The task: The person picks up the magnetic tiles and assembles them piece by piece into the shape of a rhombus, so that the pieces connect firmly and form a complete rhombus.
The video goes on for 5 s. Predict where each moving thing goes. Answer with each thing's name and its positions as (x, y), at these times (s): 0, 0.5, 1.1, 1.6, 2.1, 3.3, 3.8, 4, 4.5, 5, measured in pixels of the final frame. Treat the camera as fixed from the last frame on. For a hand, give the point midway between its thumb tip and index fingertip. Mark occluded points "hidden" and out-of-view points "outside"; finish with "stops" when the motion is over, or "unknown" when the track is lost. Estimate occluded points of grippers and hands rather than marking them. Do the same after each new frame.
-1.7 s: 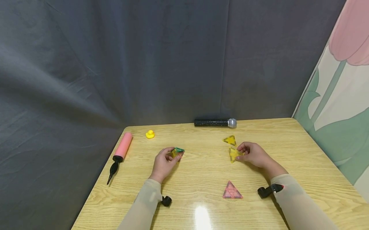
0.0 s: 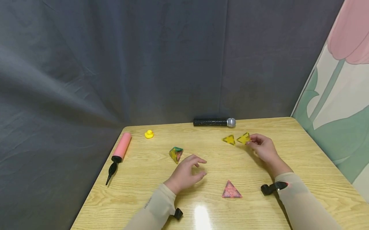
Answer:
yellow triangular magnetic tile: (244, 139) (250, 136) (251, 134) (250, 135) (250, 135) (238, 139) (232, 140) (229, 142) (223, 145) (221, 148)
pink triangular magnetic tile: (231, 191) (231, 191) (231, 191) (234, 193) (232, 190) (218, 171) (215, 166) stops
left hand: (210, 168) (226, 182) (237, 193) (238, 196) (234, 195) (220, 175) (216, 171) stops
right hand: (252, 141) (257, 139) (258, 137) (258, 138) (258, 138) (246, 140) (240, 142) (237, 144) (232, 148) (230, 151)

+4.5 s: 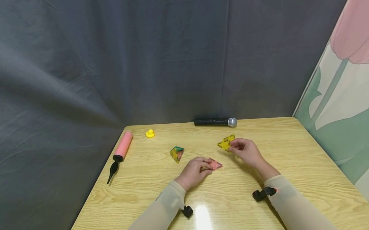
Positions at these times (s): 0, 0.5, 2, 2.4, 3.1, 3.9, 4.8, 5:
yellow triangular magnetic tile: (224, 145) (222, 148) (218, 154) (217, 156) (216, 157) (214, 157) stops
right hand: (233, 148) (231, 151) (226, 156) (225, 157) stops

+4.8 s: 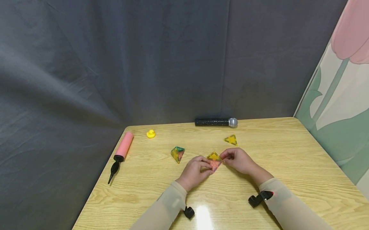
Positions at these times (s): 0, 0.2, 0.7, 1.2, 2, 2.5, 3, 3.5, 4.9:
right hand: (226, 160) (226, 159) (227, 158) (233, 150) (240, 143) (242, 139) (241, 137) (240, 137) (237, 139)

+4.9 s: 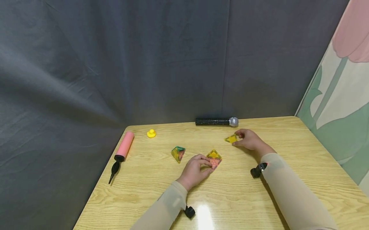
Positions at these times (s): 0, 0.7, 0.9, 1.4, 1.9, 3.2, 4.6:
yellow triangular magnetic tile: (232, 139) (233, 139) (234, 138) (236, 138) (236, 139) (235, 141) (229, 146)

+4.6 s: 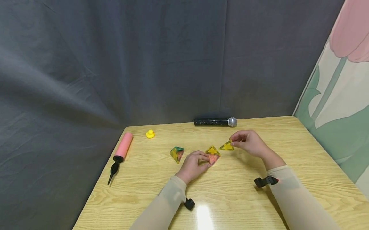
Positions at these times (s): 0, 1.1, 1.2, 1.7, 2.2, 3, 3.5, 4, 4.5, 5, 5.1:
yellow triangular magnetic tile: (227, 146) (219, 155) (218, 155) (216, 159) stops
right hand: (235, 142) (225, 151) (225, 151) (222, 154) (221, 154) (220, 153) (221, 154) (222, 155) (223, 158) stops

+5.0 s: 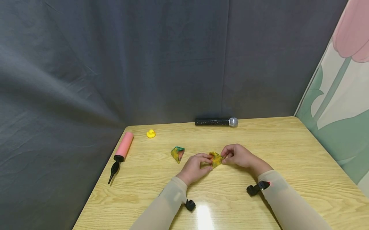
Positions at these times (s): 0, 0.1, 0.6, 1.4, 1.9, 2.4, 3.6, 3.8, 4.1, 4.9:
green, yellow and pink magnetic tile pyramid: (178, 153) (178, 153) (178, 153) (178, 153) (178, 153) (178, 153) (178, 153) (180, 154) (182, 154) (195, 158)
left hand: (217, 165) (217, 165) (217, 164) (207, 149) (194, 141) (183, 144) (182, 153) (184, 153) (186, 154) (198, 158)

